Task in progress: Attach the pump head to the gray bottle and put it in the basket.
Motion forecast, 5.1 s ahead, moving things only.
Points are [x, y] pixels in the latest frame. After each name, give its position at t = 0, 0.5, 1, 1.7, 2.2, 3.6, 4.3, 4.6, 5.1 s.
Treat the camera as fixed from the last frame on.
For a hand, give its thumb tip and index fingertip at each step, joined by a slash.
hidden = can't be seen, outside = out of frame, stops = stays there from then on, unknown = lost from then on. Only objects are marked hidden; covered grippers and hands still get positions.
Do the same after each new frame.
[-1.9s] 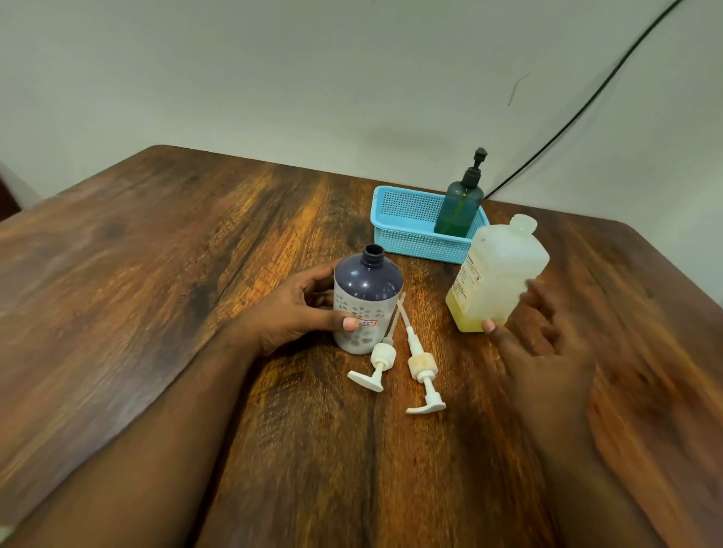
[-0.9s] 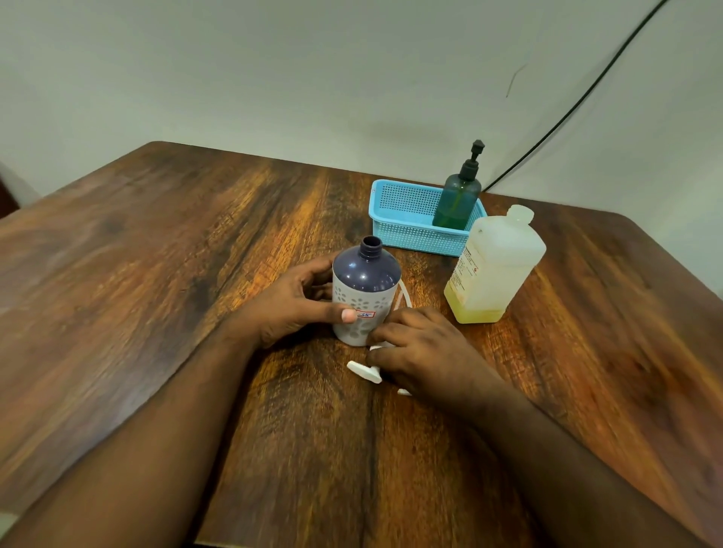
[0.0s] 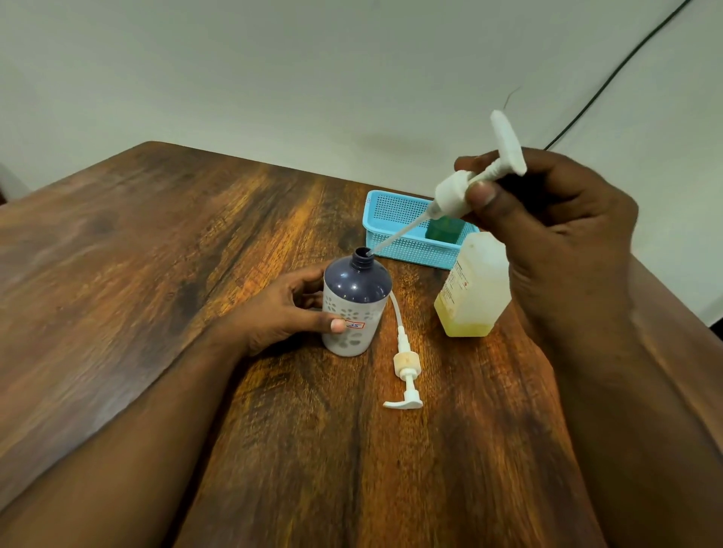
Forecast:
gray bottle with dark purple top: [356, 303] [351, 306] [350, 307] [351, 308] [349, 308] [346, 307] [402, 204] [400, 174] [393, 205]
all-white pump head: [453, 194] [363, 250] [364, 252] [366, 253] [364, 253] [365, 253] [425, 143] [420, 118] [411, 166]
left hand: [341, 325]/[356, 273] [341, 324]/[354, 274] [342, 323]/[356, 274] [344, 325]/[356, 281] [341, 324]/[352, 280] [349, 337]/[350, 266] [330, 300]/[340, 245] [331, 298]/[332, 255] [332, 296]/[324, 263]
right hand: [475, 183]/[476, 154] [356, 264]/[365, 225] [339, 274]/[359, 235] [350, 264]/[368, 237] [353, 267]/[366, 242] [347, 254]/[352, 237] [404, 146]/[416, 139] [404, 120]/[416, 113] [393, 164]/[408, 163]

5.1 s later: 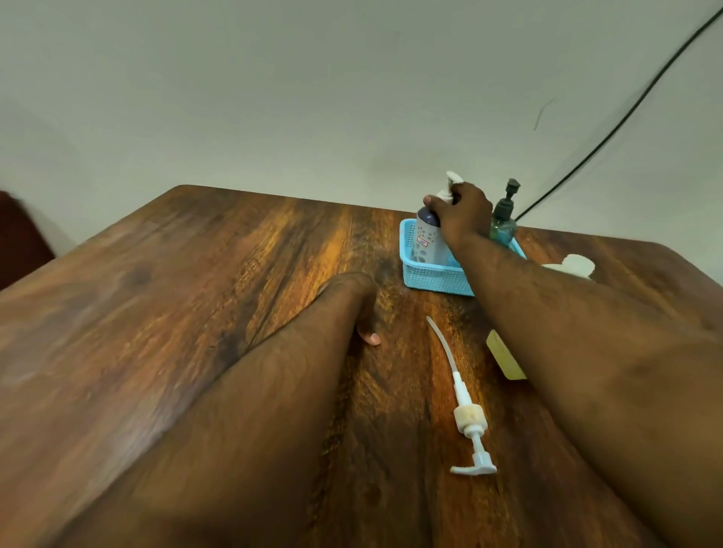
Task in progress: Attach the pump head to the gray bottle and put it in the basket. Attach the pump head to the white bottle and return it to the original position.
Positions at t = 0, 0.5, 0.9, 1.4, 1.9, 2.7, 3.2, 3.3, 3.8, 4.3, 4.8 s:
white pump head with beige collar: [470, 417] [470, 417] [470, 417] [565, 254] outside [577, 244] [587, 254] [592, 258] [578, 253] [582, 256] [584, 256]
translucent white rectangular bottle: [520, 339] [520, 339] [520, 339] [520, 339] [579, 337] [574, 336] [565, 335] [563, 334] [565, 335] stops
left hand: [373, 338]/[360, 300] [378, 338]/[355, 300] [372, 337]/[354, 329] [490, 352]/[464, 304] [611, 287]/[573, 236] [598, 306]/[556, 264] [585, 312]/[542, 263] [583, 312]/[538, 264] [584, 313]/[547, 259] [583, 315]/[539, 259] [584, 318]/[546, 261]
right hand: [428, 193]/[443, 191] [406, 272]/[413, 248] [477, 420]/[429, 405] [576, 278]/[579, 205] outside [577, 251]/[570, 238] [573, 256]/[603, 250] [617, 267]/[631, 272] [564, 258]/[585, 234] [587, 258]/[590, 236] [574, 255]/[581, 244]

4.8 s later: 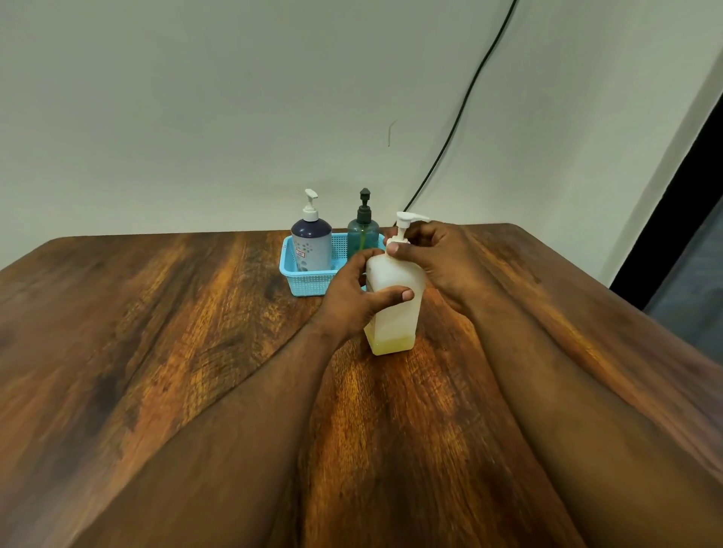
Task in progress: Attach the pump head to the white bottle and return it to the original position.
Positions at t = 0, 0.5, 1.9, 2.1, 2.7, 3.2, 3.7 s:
white pump head with beige collar: [399, 241] [399, 241] [397, 248] [397, 249] [455, 224] [532, 169] [529, 183]
translucent white rectangular bottle: [394, 304] [394, 305] [398, 306] [401, 305] [447, 274] [522, 207] [520, 217]
left hand: [410, 289]/[383, 250] [412, 289]/[384, 252] [415, 288]/[375, 258] [415, 285]/[371, 258] [433, 292]/[397, 232] [453, 292]/[464, 258] [451, 292]/[472, 249]
right hand: [386, 242]/[393, 232] [385, 248]/[394, 233] [392, 257]/[387, 243] [389, 251]/[386, 240] [450, 239]/[448, 226] [525, 181]/[523, 174] [524, 191]/[521, 186]

